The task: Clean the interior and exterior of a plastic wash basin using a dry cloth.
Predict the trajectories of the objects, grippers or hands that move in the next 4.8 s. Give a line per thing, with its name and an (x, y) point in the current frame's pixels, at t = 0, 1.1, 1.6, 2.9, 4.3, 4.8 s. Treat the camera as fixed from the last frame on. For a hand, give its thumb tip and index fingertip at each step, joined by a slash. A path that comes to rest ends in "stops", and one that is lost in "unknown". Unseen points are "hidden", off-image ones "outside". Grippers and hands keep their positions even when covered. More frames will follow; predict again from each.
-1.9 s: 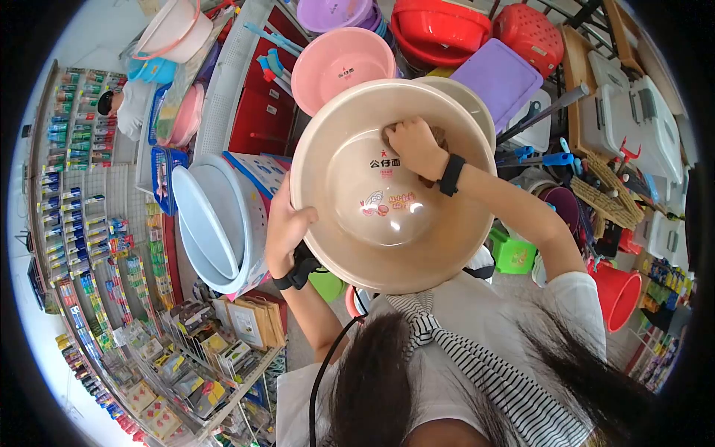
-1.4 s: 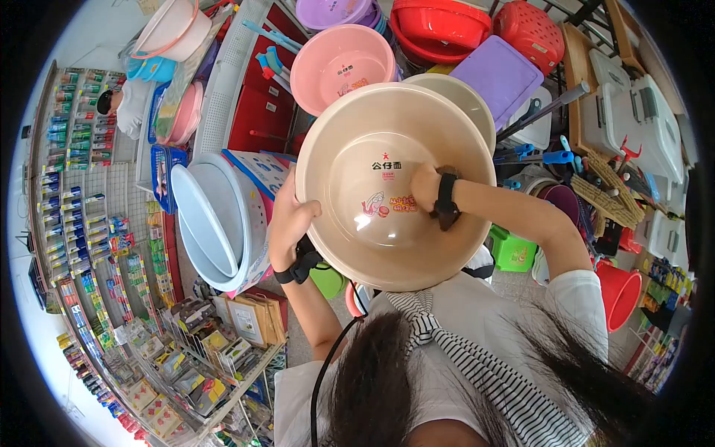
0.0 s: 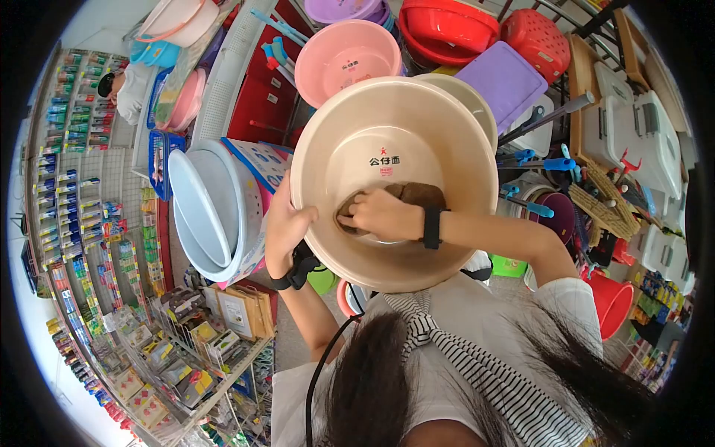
beige plastic wash basin: (393, 184) (392, 183) (394, 182) (403, 179) (405, 184) (376, 186)
brown cleaning cloth: (397, 203) (397, 176) (390, 172) (430, 205) (398, 240) (452, 142)
left hand: (312, 213)/(311, 166) (312, 208)/(313, 157) (314, 209)/(314, 156) (328, 201)/(327, 154) (333, 202)/(329, 161) (293, 199)/(295, 152)
right hand: (361, 221)/(346, 215) (361, 187)/(344, 164) (381, 187)/(358, 175) (420, 216)/(417, 208) (374, 245)/(363, 236) (446, 147)/(424, 110)

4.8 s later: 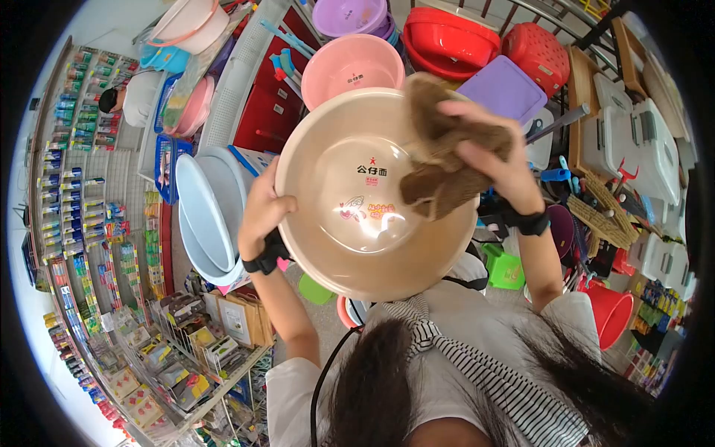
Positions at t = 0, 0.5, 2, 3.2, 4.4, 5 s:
beige plastic wash basin: (377, 194) (360, 200) (378, 128) (405, 177) (410, 183) (411, 178)
brown cleaning cloth: (447, 151) (484, 155) (490, 165) (381, 139) (351, 159) (390, 136)
left hand: (297, 205)/(300, 160) (282, 159)/(321, 116) (278, 201)/(295, 189) (338, 209)/(333, 181) (343, 223)/(341, 203) (349, 220)/(347, 196)
right hand: (441, 156)/(421, 121) (509, 115)/(500, 101) (485, 148)/(483, 136) (378, 110)/(379, 87) (339, 180)/(329, 150) (373, 136)/(379, 109)

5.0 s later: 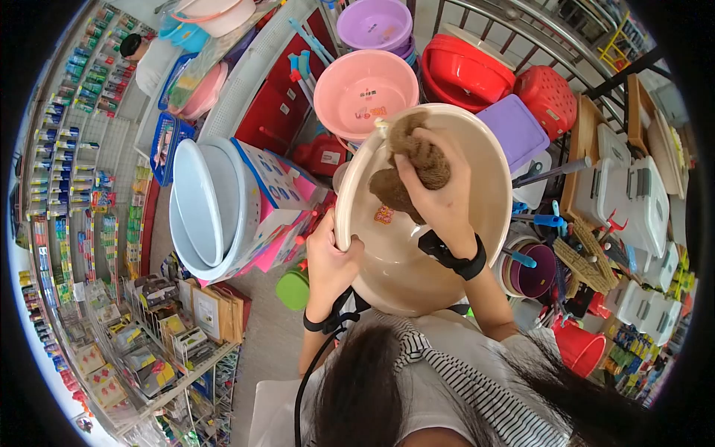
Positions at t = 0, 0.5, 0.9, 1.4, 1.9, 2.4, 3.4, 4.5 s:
brown cleaning cloth: (411, 168) (392, 185) (387, 189) (387, 185) (400, 194) (379, 218) (373, 197) (378, 196)
left hand: (354, 240)/(356, 216) (357, 236)/(358, 212) (361, 240)/(359, 219) (364, 243)/(361, 230) (358, 245)/(357, 226) (361, 239)/(361, 222) (359, 238)/(357, 214) (364, 233)/(364, 212)
right hand: (395, 165)/(406, 140) (383, 180)/(396, 151) (377, 187)/(380, 156) (378, 184)/(377, 155) (391, 171)/(396, 148) (366, 216)/(365, 189) (362, 196)/(357, 171) (367, 193)/(363, 169)

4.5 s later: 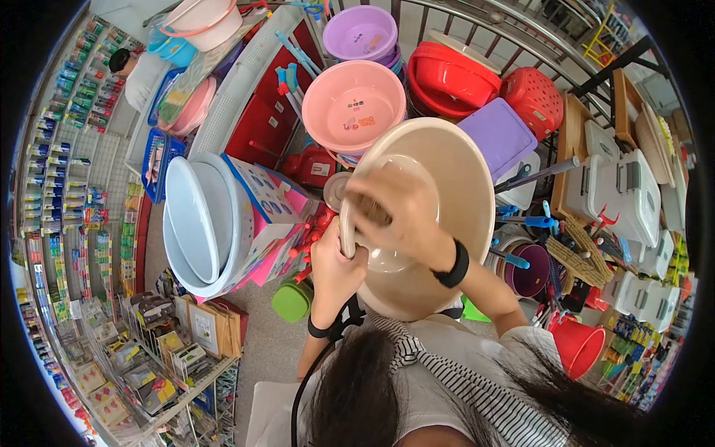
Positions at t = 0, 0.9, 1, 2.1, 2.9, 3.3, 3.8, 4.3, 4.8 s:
beige plastic wash basin: (418, 217) (413, 216) (413, 215) (413, 170) (401, 185) (400, 178) (390, 184) (391, 185) (378, 195)
brown cleaning cloth: (370, 210) (394, 164) (394, 163) (384, 225) (432, 199) (403, 232) (415, 218) (427, 217) (430, 204)
left hand: (357, 246)/(356, 225) (353, 248)/(351, 230) (352, 248)/(351, 226) (349, 238)/(338, 252) (348, 251)/(347, 253) (350, 238)/(339, 255) (348, 243)/(338, 260) (348, 245)/(336, 259) (332, 245)/(320, 259)
right hand: (359, 207)/(354, 184) (385, 154)/(385, 134) (384, 156)/(383, 135) (363, 227)/(365, 212) (416, 188)/(425, 167) (388, 228)/(391, 210) (400, 214)/(405, 198) (411, 205)/(417, 189) (422, 191)/(431, 175)

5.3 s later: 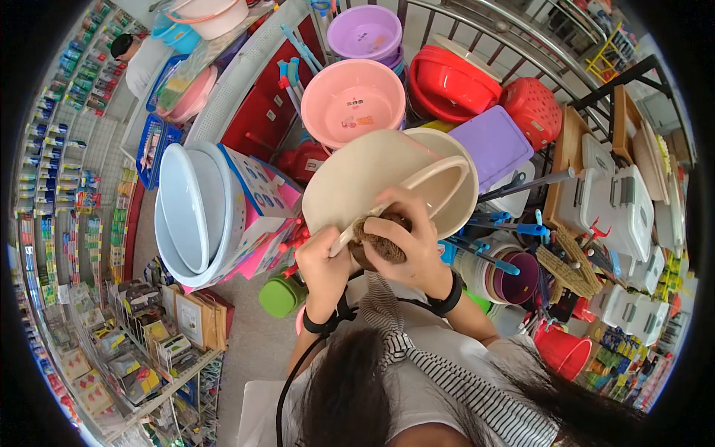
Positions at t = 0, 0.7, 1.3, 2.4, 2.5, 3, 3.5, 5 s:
beige plastic wash basin: (378, 188) (368, 188) (360, 185) (375, 192) (379, 193) (387, 189) (384, 193) (382, 196)
brown cleaning cloth: (382, 239) (415, 215) (427, 209) (375, 256) (383, 250) (402, 240) (418, 224) (394, 253)
left hand: (341, 234)/(331, 248) (333, 240)/(320, 253) (329, 244)/(314, 259) (343, 235)/(332, 246) (341, 237)/(332, 247) (340, 238)/(330, 251) (340, 233)/(330, 244) (353, 238)/(349, 238)
right hand: (372, 236)/(370, 220) (414, 190)/(420, 175) (418, 190)/(428, 176) (364, 251)/(358, 241) (377, 241)/(375, 229) (401, 220)/(407, 206) (411, 213)/(420, 198) (388, 238)/(391, 226)

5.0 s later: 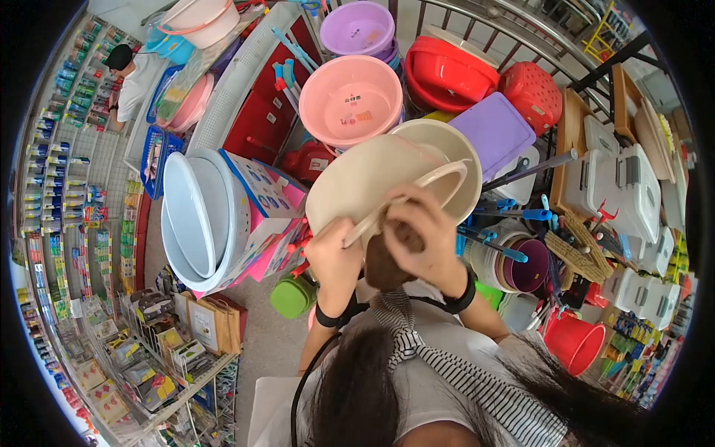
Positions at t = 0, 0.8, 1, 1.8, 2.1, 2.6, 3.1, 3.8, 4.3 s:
beige plastic wash basin: (380, 190) (372, 189) (381, 189) (373, 186) (375, 186) (371, 182) (374, 177) (347, 183) (346, 181)
brown cleaning cloth: (393, 246) (422, 213) (382, 242) (417, 224) (401, 233) (418, 217) (405, 229) (412, 208) (392, 231)
left hand: (353, 233)/(349, 234) (350, 231)/(342, 239) (362, 224)/(356, 225) (345, 230)/(337, 236) (360, 221)/(352, 222) (346, 233)/(340, 235) (350, 232)/(343, 236) (344, 238)/(338, 246) (344, 236)/(339, 242)
right hand: (387, 231)/(389, 218) (411, 204)/(417, 187) (382, 233)/(383, 216) (407, 206)/(415, 190) (395, 221)/(399, 204) (415, 198)/(423, 185) (402, 214)/(406, 199) (411, 186)/(417, 168) (383, 219)/(385, 198)

